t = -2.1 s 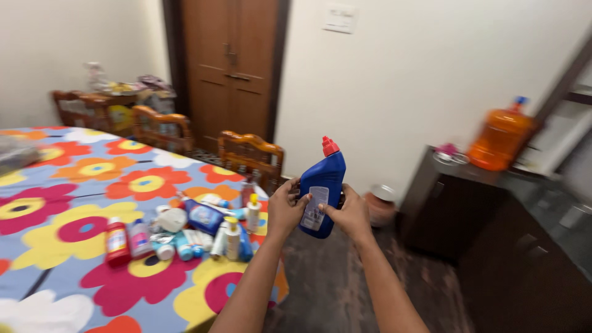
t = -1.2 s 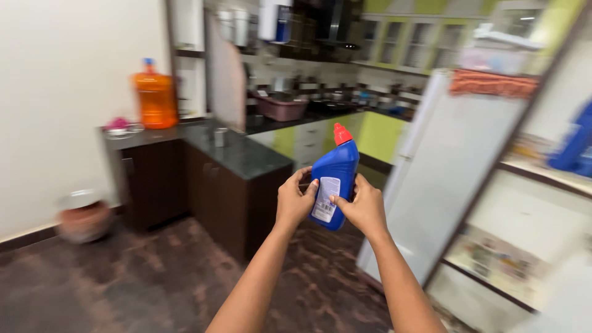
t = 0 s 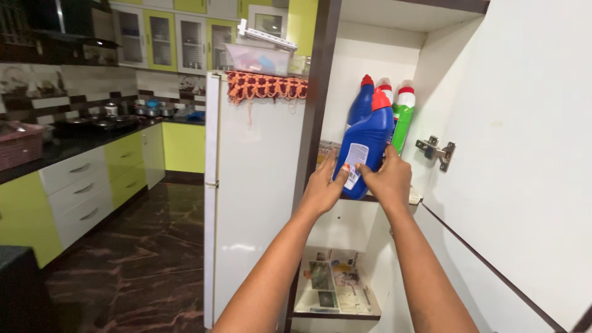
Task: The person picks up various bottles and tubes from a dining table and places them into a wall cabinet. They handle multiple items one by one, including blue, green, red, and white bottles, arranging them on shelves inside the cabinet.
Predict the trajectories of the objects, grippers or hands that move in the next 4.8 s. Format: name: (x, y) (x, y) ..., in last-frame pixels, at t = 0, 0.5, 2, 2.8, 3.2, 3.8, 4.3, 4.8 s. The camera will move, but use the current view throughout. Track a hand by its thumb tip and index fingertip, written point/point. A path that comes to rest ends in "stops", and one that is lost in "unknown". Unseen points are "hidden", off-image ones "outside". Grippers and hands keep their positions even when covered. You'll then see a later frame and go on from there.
blue toilet cleaner bottle with red cap: (364, 150) (351, 131) (331, 123) (338, 130) hidden hidden hidden hidden
left hand: (348, 166)/(331, 149) (341, 148)/(326, 145) (340, 148)/(317, 135) (237, 207)/(210, 167) outside unknown
right hand: (358, 166)/(379, 155) (341, 149)/(365, 137) (337, 161)/(344, 144) (270, 197)/(276, 170) outside/(103, 282) unknown

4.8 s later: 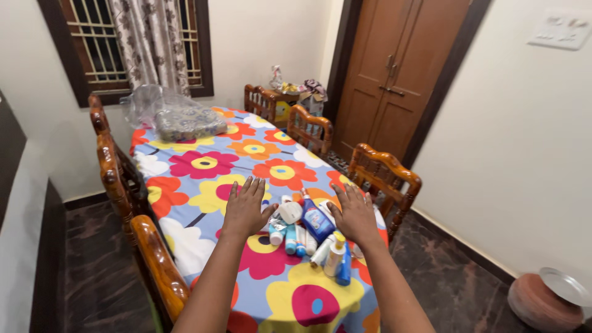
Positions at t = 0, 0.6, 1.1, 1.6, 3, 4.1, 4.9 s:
dark blue toilet cleaner bottle with red cap: (316, 220) (316, 220) (317, 221) (312, 225) (484, 263) hidden hidden
left hand: (276, 206)/(261, 180) (286, 203)/(277, 191) (311, 223)/(303, 218) (312, 227)/(304, 230) (471, 262)/(467, 235) unknown
right hand: (329, 206)/(336, 186) (325, 196)/(330, 191) (328, 219)/(333, 214) (316, 222)/(321, 216) (466, 283)/(500, 270) unknown

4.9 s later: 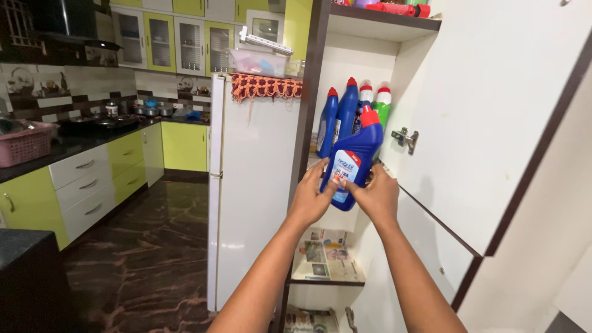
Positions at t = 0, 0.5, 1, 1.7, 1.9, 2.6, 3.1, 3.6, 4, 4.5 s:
dark blue toilet cleaner bottle with red cap: (352, 162) (321, 127) (305, 117) (299, 108) (299, 108) (297, 105) hidden hidden hidden hidden
left hand: (337, 179)/(326, 157) (305, 144)/(295, 130) (299, 139)/(283, 120) (312, 129)/(296, 117) (313, 132)/(296, 120) (259, 145)/(238, 115) (86, 265)/(16, 230) unknown
right hand: (343, 184)/(364, 174) (314, 144)/(330, 140) (299, 146)/(318, 123) (307, 132)/(310, 138) (305, 133)/(308, 137) (276, 137)/(286, 117) (155, 219)/(156, 186) outside unknown

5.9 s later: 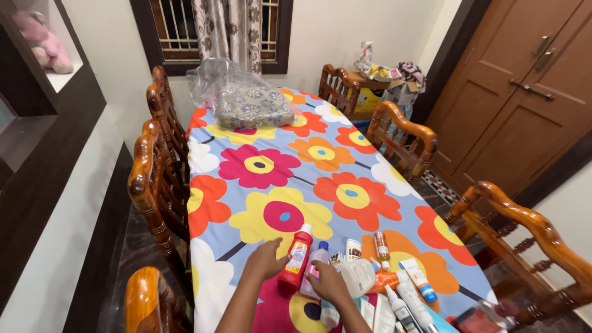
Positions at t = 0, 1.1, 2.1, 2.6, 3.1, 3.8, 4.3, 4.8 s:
red Harpic bottle with white cap: (297, 257) (296, 253) outside hidden hidden hidden hidden hidden
left hand: (289, 257)/(280, 237) (290, 259)/(286, 248) outside unknown
right hand: (306, 274)/(312, 262) (288, 261)/(296, 248) outside unknown

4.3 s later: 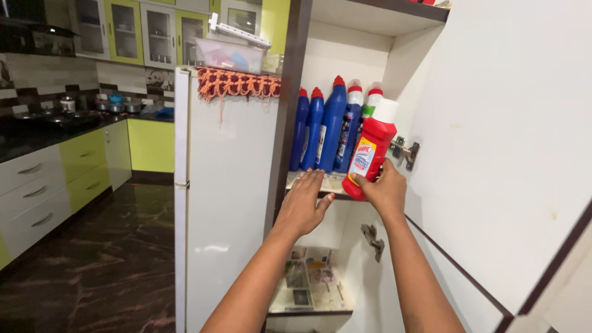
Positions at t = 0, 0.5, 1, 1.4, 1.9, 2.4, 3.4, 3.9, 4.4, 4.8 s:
left hand: (331, 196)/(320, 171) (331, 190)/(307, 163) (330, 192)/(306, 163) (327, 203)/(309, 167) (218, 242)/(194, 195) outside unknown
right hand: (355, 177)/(373, 166) (356, 169)/(375, 165) (356, 181)/(376, 166) (345, 181)/(370, 164) (264, 210)/(280, 180) outside/(48, 325) unknown

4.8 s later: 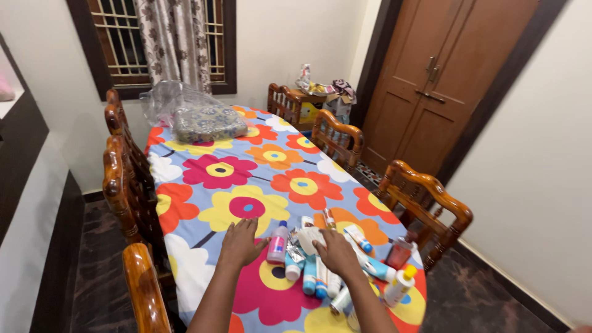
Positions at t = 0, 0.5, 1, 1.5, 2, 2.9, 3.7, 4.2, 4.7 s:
clear pink bottle with blue cap: (278, 243) (278, 243) (273, 237) (267, 243) (280, 216) outside hidden hidden hidden
left hand: (269, 239)/(254, 216) (263, 240)/(252, 227) (270, 247)/(260, 238) (266, 244)/(261, 245) (278, 224)/(272, 212) outside unknown
right hand: (315, 243)/(322, 231) (279, 250)/(285, 244) (269, 247)/(278, 228) (264, 252)/(276, 238) (274, 227)/(284, 218) outside unknown

